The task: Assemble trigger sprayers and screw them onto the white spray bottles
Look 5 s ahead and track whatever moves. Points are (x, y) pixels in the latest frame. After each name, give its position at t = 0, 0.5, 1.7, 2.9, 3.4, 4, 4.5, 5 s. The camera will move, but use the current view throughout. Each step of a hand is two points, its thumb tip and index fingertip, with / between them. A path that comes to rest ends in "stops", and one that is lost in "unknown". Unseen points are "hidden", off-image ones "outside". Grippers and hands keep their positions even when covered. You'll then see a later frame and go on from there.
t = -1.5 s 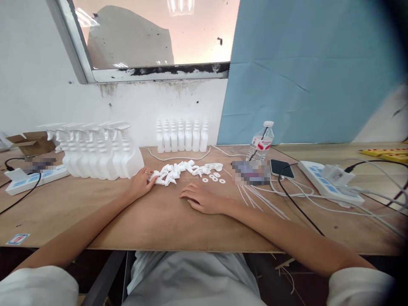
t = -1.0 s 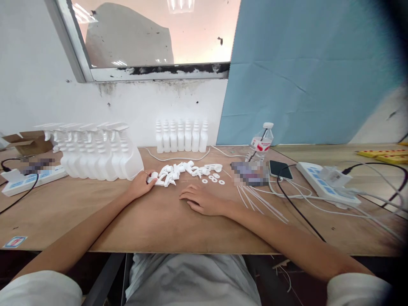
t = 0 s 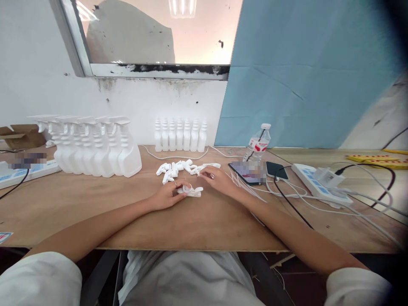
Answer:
thin white dip tube: hidden hidden hidden (250, 194) (251, 172) (204, 157) (201, 159) (195, 154)
right hand: (200, 175)/(201, 178) (195, 191)/(185, 187) (191, 197)/(186, 192) (231, 176)/(228, 175) (228, 158)/(224, 157) (191, 181)/(189, 181) (190, 183)/(190, 185) (187, 183)/(192, 186)

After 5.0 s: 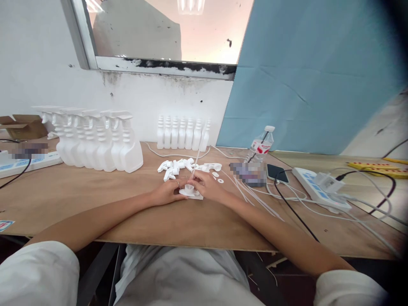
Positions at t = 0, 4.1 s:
thin white dip tube: (198, 153) (220, 178)
left hand: (188, 198)/(194, 185) (188, 190)/(188, 184)
right hand: (189, 181)/(193, 185) (195, 190)/(177, 176)

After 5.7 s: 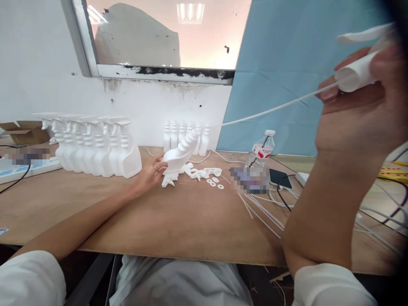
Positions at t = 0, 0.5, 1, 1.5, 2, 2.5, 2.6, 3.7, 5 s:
white trigger sprayer head: hidden hidden hidden (226, 123) (203, 134) (197, 133) (196, 134) (192, 135) (192, 136)
white spray bottle: (179, 154) (179, 157) (182, 160) (197, 177) (192, 178) (189, 178) (188, 179) (184, 181) (183, 181)
left hand: (165, 168)/(168, 166) (163, 169)/(166, 168) (164, 172)/(168, 171) (176, 190)/(180, 187) (179, 177)/(177, 172) (193, 132)/(188, 130) (191, 132)/(186, 131) (186, 131)/(179, 135) (187, 133)/(178, 137)

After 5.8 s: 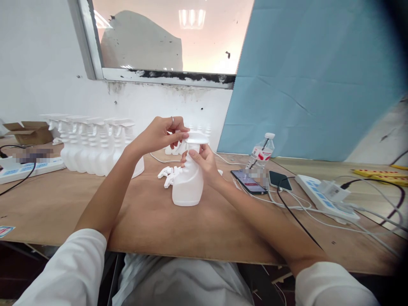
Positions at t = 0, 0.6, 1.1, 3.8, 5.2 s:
white trigger sprayer head: (195, 139) (195, 139) (195, 139) (25, 125) (25, 125)
white trigger sprayer head: hidden hidden hidden (171, 180) (182, 190)
white spray bottle: (188, 180) (188, 180) (188, 181) (48, 162) (48, 162)
left hand: (191, 136)/(182, 140) (192, 137)/(181, 141) (191, 137)/(183, 140) (40, 164)/(26, 157) (178, 198)/(183, 194)
right hand: (194, 149)/(194, 146) (192, 149)/(194, 146) (192, 150)/(193, 145) (188, 210)/(179, 207) (215, 184)/(202, 175)

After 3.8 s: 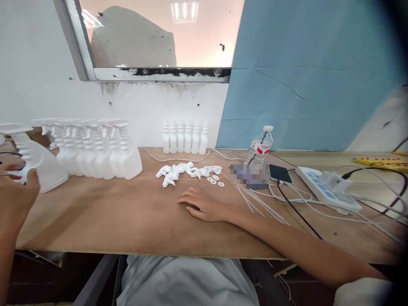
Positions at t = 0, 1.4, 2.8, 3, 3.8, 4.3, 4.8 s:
white trigger sprayer head: (170, 179) (180, 188) (184, 199) stops
left hand: (35, 169)/(20, 163) (177, 197)/(182, 193) (184, 205)/(180, 199) (184, 204)/(184, 193) (182, 206)/(188, 196) stops
right hand: (187, 209)/(179, 206) (215, 181)/(201, 173) (195, 201)/(183, 193) (192, 206)/(187, 194) (191, 206)/(186, 197) (192, 206)/(185, 195) (239, 179)/(237, 181)

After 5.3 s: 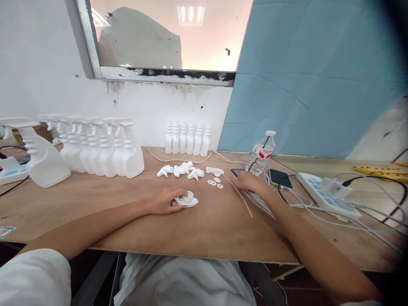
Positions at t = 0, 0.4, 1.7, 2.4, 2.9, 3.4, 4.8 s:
white trigger sprayer head: (187, 200) (187, 200) (188, 201) (188, 202) (188, 201) (188, 202) (195, 191)
thin white dip tube: (255, 200) (239, 189) (219, 166) (219, 166) (219, 177) (222, 167) (217, 154)
left hand: (184, 207)/(187, 197) (184, 207)/(187, 197) (185, 208)/(191, 192) (185, 208)/(192, 193) (185, 208)/(192, 193) (184, 207)/(193, 192) (189, 166)/(191, 172)
right hand: (241, 186)/(239, 185) (235, 163)/(230, 163) (193, 189)/(193, 193) (193, 189)/(195, 194) (193, 192)/(193, 197) (193, 192)/(194, 197) (206, 187)/(193, 184)

